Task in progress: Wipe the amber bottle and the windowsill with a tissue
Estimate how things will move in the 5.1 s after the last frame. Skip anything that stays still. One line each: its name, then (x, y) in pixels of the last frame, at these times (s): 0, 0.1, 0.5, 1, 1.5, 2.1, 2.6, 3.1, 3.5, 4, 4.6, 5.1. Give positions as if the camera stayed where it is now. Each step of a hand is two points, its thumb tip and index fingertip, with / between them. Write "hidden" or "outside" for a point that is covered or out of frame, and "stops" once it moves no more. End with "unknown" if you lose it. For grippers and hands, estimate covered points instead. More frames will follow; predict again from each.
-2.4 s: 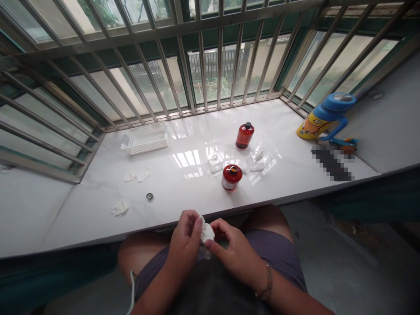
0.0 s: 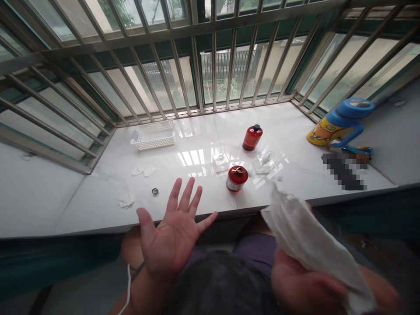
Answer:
white tissue: hidden (264, 211) (212, 238) (240, 199) (218, 243) (222, 252) (238, 213) (208, 270) (203, 249) (171, 203) (184, 202) (185, 194)
open amber bottle: (237, 178) (237, 178) (237, 178) (237, 178) (237, 178) (237, 178) (237, 178) (237, 178) (237, 178) (236, 177) (253, 180) (259, 181)
left hand: (138, 205)/(180, 177) (134, 214)/(184, 179) (168, 205)/(204, 183) outside/(257, 274) (246, 294)/(257, 263) (246, 309)/(242, 281) (231, 256)/(240, 232) (204, 238)/(213, 218) (204, 232)/(206, 235) (169, 205)/(170, 201) (188, 214)/(189, 200) (183, 197)/(187, 189)

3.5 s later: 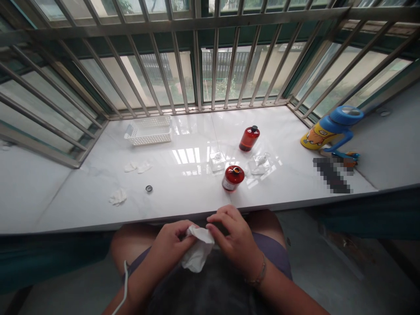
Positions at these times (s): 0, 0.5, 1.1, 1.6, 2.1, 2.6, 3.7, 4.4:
white tissue: (198, 249) (165, 201) (178, 200) (180, 193) (184, 184) (190, 177) (207, 174) (216, 218)
open amber bottle: (233, 178) (233, 176) (249, 181) (254, 181) stops
left hand: (199, 231)/(201, 234) (164, 203)/(165, 199) (183, 213)/(184, 199) (178, 195)/(182, 188) (188, 191)/(184, 176) (195, 184)/(191, 169) (206, 185)/(215, 175) (209, 230)/(223, 218)
right hand: (212, 224)/(210, 220) (226, 181)/(237, 162) (239, 185)/(257, 168) (245, 187)/(264, 171) (245, 188)/(266, 173) stops

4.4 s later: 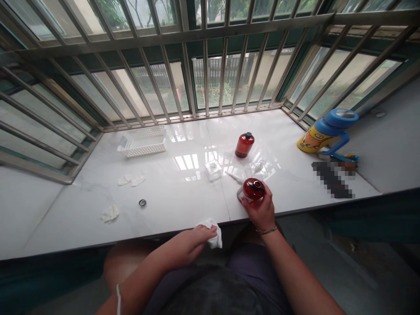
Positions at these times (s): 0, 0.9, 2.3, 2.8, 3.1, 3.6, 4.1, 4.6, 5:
white tissue: (213, 234) hidden (175, 198) (188, 174) (205, 193) (212, 184) (218, 182) (223, 204) (221, 186)

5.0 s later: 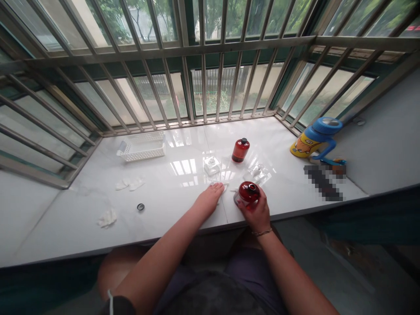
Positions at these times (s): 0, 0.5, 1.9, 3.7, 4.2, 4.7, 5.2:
white tissue: (219, 190) (210, 176) (180, 196) (178, 165) (222, 173) (208, 233) (232, 221)
small clear square container: (211, 165) (212, 159) stops
left hand: (216, 197)/(225, 188) (206, 182)/(216, 173) (176, 200)/(178, 194) (194, 170)/(190, 168) (220, 176)/(223, 178) (202, 232)/(210, 232) (228, 223)/(235, 220)

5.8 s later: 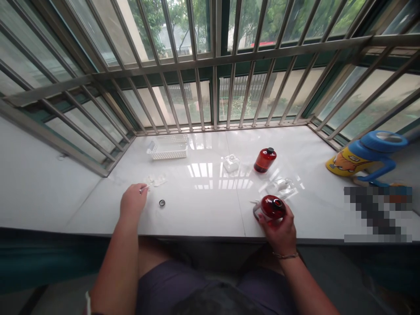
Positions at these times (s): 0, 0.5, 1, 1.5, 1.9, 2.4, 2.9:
white tissue: (144, 189) (134, 210) (134, 207) (145, 186) (144, 185) (142, 184) (146, 192)
left hand: (148, 188)/(148, 187) (137, 208)/(131, 209) (135, 204)/(133, 204) (147, 184)/(147, 184) (157, 181)/(156, 183) (147, 185)/(144, 185) (207, 212)/(210, 197)

